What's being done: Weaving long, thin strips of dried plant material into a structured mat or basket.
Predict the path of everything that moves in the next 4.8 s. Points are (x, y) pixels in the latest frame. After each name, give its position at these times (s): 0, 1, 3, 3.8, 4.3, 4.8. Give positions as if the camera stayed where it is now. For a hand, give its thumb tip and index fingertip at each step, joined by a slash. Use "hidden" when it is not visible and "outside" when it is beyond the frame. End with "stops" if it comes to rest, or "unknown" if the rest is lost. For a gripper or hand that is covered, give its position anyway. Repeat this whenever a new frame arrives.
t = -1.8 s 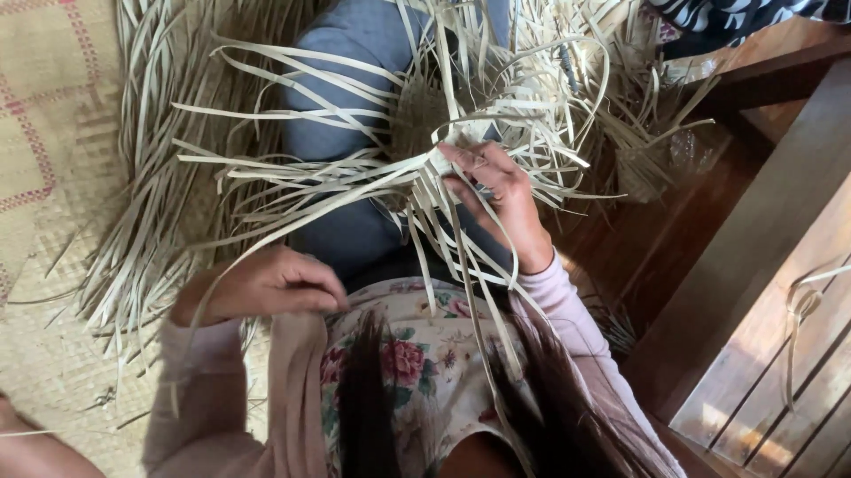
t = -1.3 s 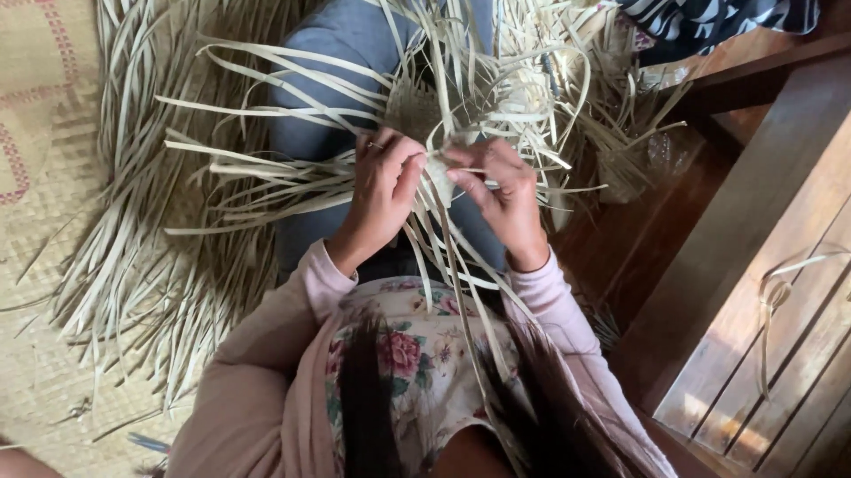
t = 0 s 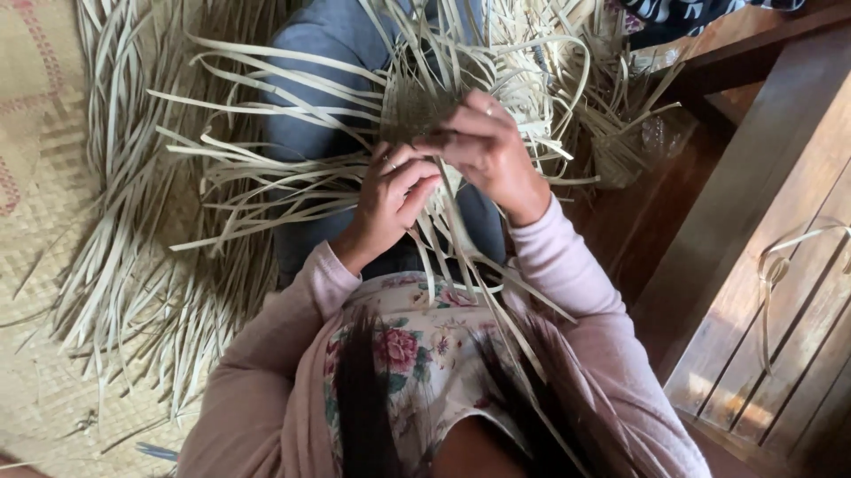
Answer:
partly woven straw basket: (449, 113) (451, 117) (461, 126) (466, 96) (534, 64) (485, 86)
left hand: (439, 174)/(437, 176) (433, 167)/(426, 169) (449, 158)/(433, 177) (424, 74)/(400, 101) (417, 22)/outside (390, 140)/(357, 86)
right hand: (425, 146)/(418, 145) (445, 205)/(447, 210) (502, 59)/(506, 30) (510, 177)/(528, 128) (616, 134)/(669, 94) (496, 199)/(527, 155)

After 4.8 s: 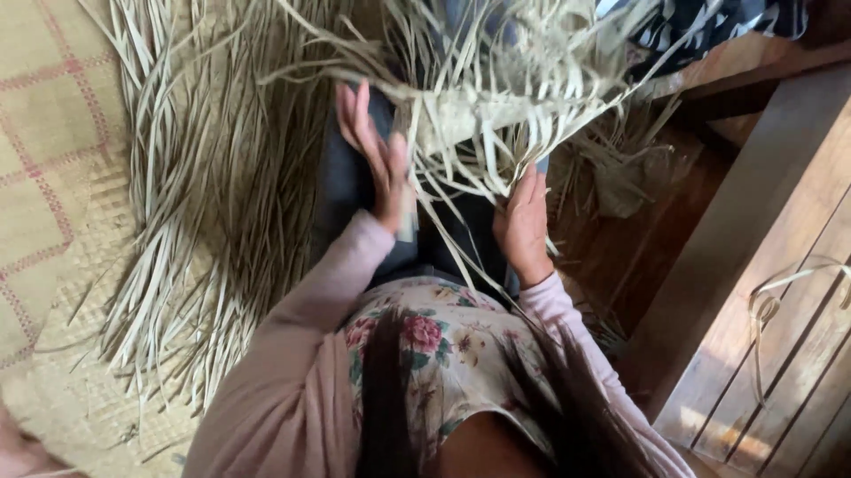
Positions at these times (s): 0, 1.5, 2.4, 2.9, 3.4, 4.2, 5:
partly woven straw basket: (485, 100) (492, 122) (498, 127) (495, 104) (471, 91) (476, 113) (472, 120)
left hand: (401, 142)/(373, 97) (456, 168)/(445, 139) (486, 133)/(478, 140) (525, 90)/(516, 100) (472, 76)/(469, 71) (493, 186)/(538, 171) (548, 174)/(561, 163)
right hand: (503, 209)/(529, 165) (495, 205)/(527, 167) (464, 208)/(457, 224) (485, 232)/(481, 246) (633, 290)/(610, 290) (551, 141)/(531, 149) (557, 158)/(549, 161)

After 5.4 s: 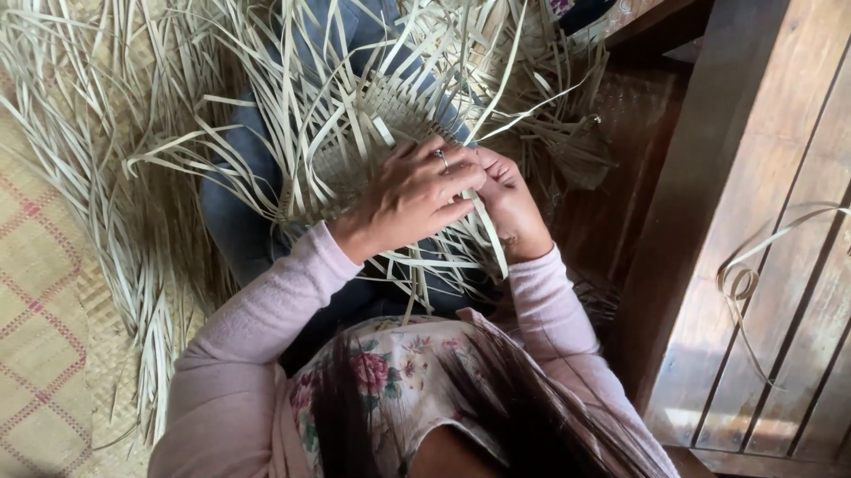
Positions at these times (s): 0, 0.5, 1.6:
right hand: (458, 166)/(453, 172) (463, 161)/(450, 160) (449, 186)/(446, 181)

